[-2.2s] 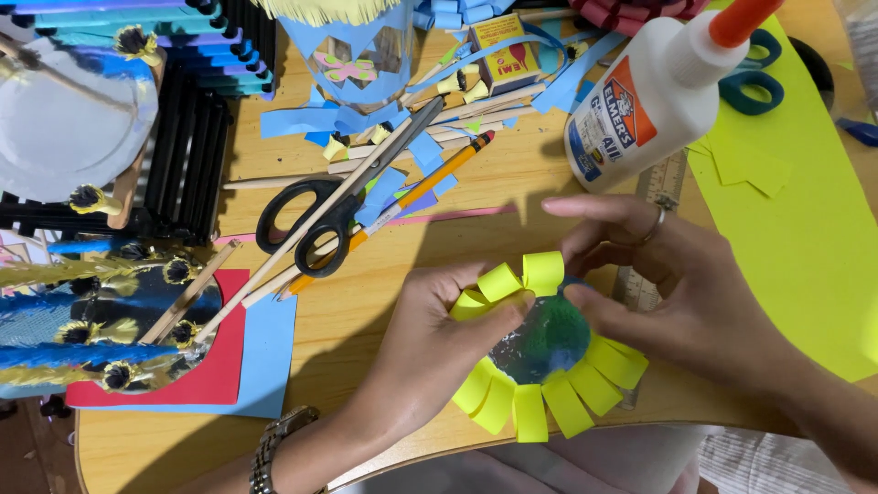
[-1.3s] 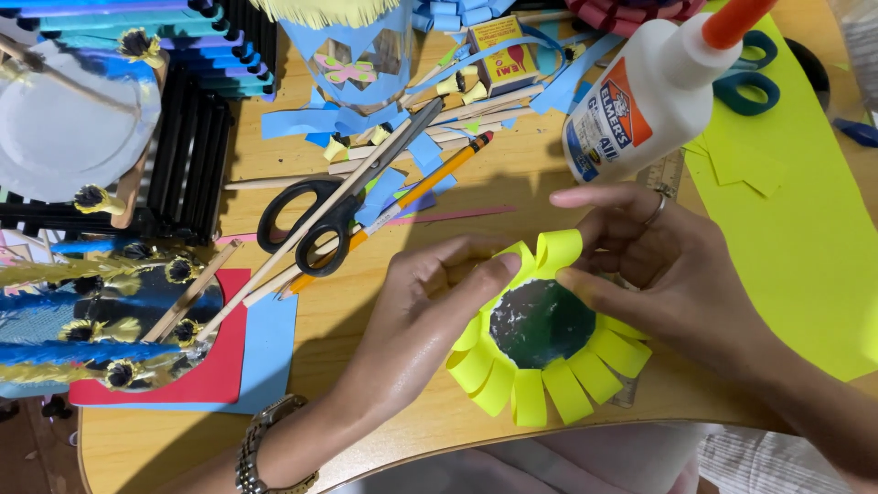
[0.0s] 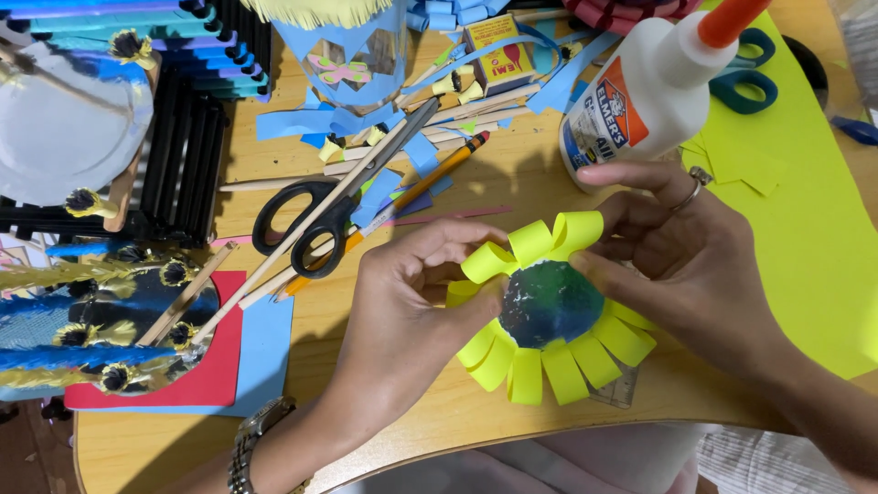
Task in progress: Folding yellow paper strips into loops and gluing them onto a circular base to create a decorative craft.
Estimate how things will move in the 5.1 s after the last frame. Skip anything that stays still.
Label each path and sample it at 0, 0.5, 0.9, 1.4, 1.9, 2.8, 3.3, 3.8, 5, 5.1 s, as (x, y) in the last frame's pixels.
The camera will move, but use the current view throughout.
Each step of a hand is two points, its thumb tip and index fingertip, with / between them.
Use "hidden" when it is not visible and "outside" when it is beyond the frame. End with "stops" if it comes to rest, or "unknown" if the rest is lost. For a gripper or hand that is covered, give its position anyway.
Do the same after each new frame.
round silver base with yellow paper loops: (550, 305) (550, 309) (547, 315) (544, 320) (542, 321) (540, 329) (538, 327) (543, 323) (530, 318) (525, 320)
left hand: (511, 281)/(514, 246) (505, 289)/(515, 249) (518, 293)/(523, 278) (517, 298)/(528, 274) (521, 298)/(531, 274) (519, 288)/(521, 295) (518, 288)/(521, 295) (528, 293)/(525, 301) (497, 245)/(453, 302) (495, 251)/(488, 242)
right hand: (576, 264)/(579, 182) (571, 266)/(577, 180) (568, 270)/(572, 186) (564, 281)/(568, 194) (562, 280)/(565, 193) (559, 286)/(552, 192) (557, 288)/(554, 195) (558, 282)/(556, 191) (606, 235)/(585, 195) (623, 227)/(615, 189)

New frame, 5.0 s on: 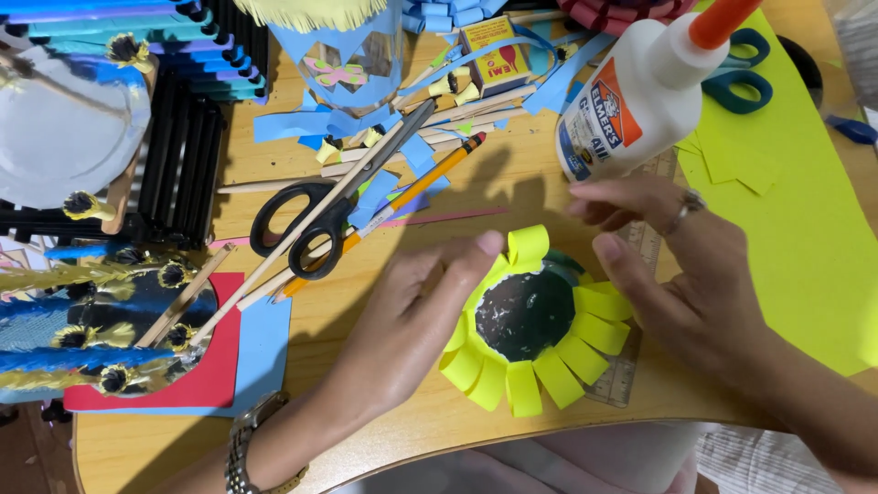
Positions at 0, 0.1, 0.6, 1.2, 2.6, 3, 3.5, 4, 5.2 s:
round silver base with yellow paper loops: (525, 317) (520, 320) (519, 326) (519, 326) (519, 326) (522, 326) (530, 336) (555, 282) (501, 286)
left hand: (492, 245)/(448, 302) (489, 251)/(483, 242) (453, 219)/(473, 202) (473, 232)/(480, 228) (503, 278)/(507, 256) (562, 371)/(584, 300) (580, 400)/(586, 333) (301, 213)/(378, 155) (477, 284)/(481, 242)
right hand: (600, 234)/(580, 195) (618, 227)/(609, 189) (605, 228)/(626, 236) (610, 228)/(631, 243) (571, 258)/(591, 258) (605, 221)/(574, 219) (570, 296)/(553, 237) (656, 257)/(720, 179) (649, 205)/(631, 208)

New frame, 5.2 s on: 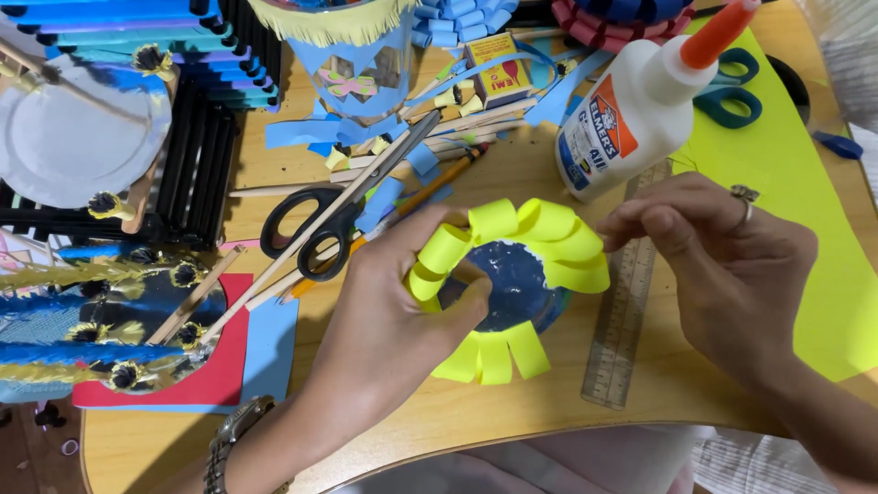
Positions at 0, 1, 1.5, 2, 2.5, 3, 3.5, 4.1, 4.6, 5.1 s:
round silver base with yellow paper loops: (505, 287) (504, 293) (537, 289) (554, 282) (565, 270) (574, 263) (575, 262) (574, 272) (497, 334) (488, 341)
left hand: (482, 284)/(487, 244) (482, 281)/(499, 205) (407, 192)/(453, 181) (452, 208)/(469, 210) (436, 201)/(466, 199) (447, 210)/(469, 199) (406, 257)/(440, 260) (445, 215)/(448, 197) (458, 239)/(469, 216) (464, 390)/(467, 373)
right hand: (645, 212)/(628, 215) (563, 298)/(554, 188) (561, 283)/(579, 173) (584, 278)/(618, 165) (597, 268)/(646, 161) (606, 259)/(665, 156) (605, 259)/(665, 156) (597, 271)/(648, 160) (574, 305)/(562, 271) (573, 332)/(515, 338)

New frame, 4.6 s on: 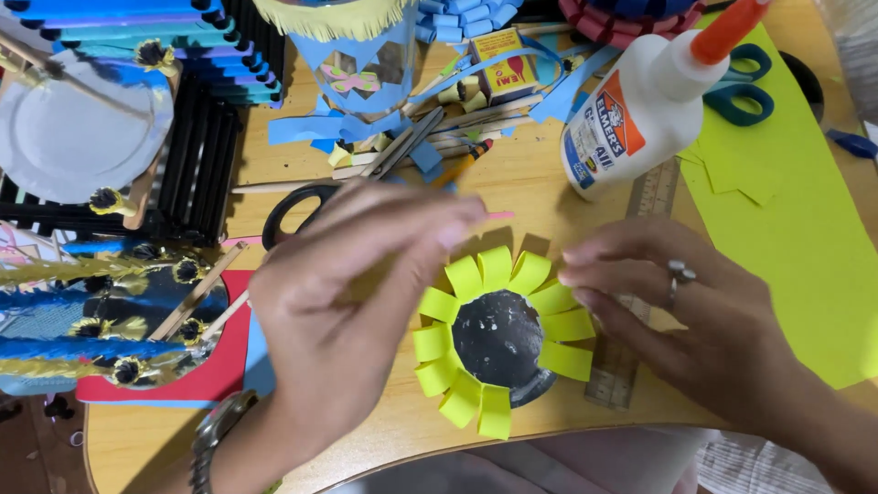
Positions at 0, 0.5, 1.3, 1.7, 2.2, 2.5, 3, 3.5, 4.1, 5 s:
round silver base with yellow paper loops: (498, 339) (489, 344) (493, 343) (496, 338) (499, 340) (486, 333) (476, 344) stops
left hand: (459, 241)/(471, 218) (465, 393)/(468, 375) (480, 400)/(439, 393) (505, 381)/(467, 370) (502, 410)/(482, 394) (489, 407)/(466, 382) (410, 198)/(406, 214) (405, 195)/(393, 208) (379, 224)/(390, 249) (416, 241)/(413, 263)
right hand: (578, 308)/(566, 273) (577, 335)/(517, 341) (590, 360)/(533, 357) (585, 322)/(592, 307) (733, 304)/(716, 293) unknown

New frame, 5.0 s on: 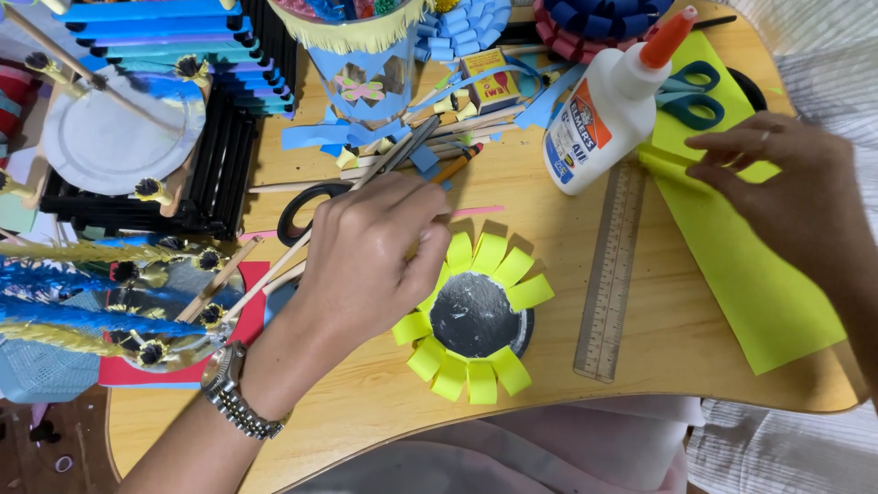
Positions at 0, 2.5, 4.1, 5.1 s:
Elmer's glue bottle with orange cap: (601, 121) (820, 246) (817, 394) (787, 405)
yellow paper strip: (675, 167) (547, 331) (602, 394) (597, 396)
left hand: (422, 218)/(420, 236) (528, 359)/(528, 375) (571, 412)/(581, 392) (572, 416)/(589, 389)
right hand: (693, 171)/(689, 145) (864, 249)/(851, 202) outside (732, 389)/(827, 347)

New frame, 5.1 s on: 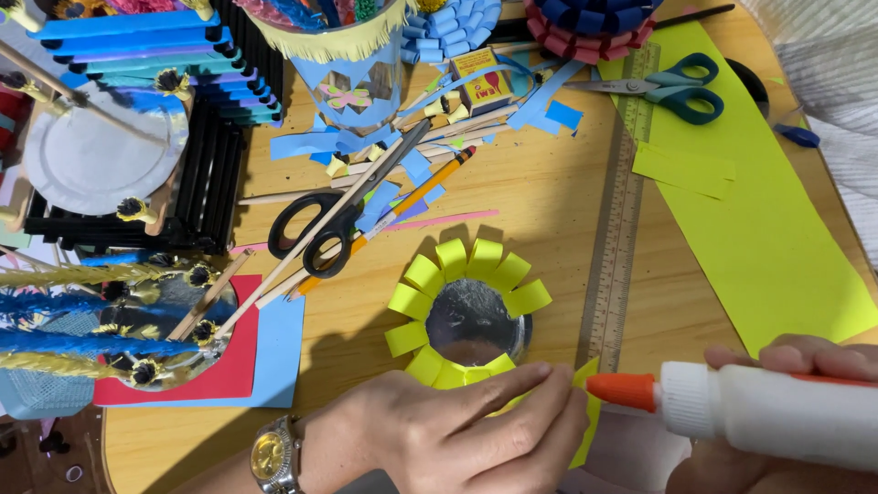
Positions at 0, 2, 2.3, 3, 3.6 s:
Elmer's glue bottle with orange cap: (789, 412) (800, 394) (785, 217) (608, 128) (618, 131)
yellow paper strip: (587, 412) (589, 415) (583, 402) (499, 230) (555, 283)
left hand: (560, 433)/(579, 403) (538, 421)/(579, 401) (566, 403)/(560, 397) (499, 259)/(475, 253) (532, 303)/(515, 298)
right hand: (731, 395)/(829, 350) (783, 344)/(809, 347) (793, 216)/(786, 193) (595, 174)/(566, 166) (544, 347)/(549, 251)

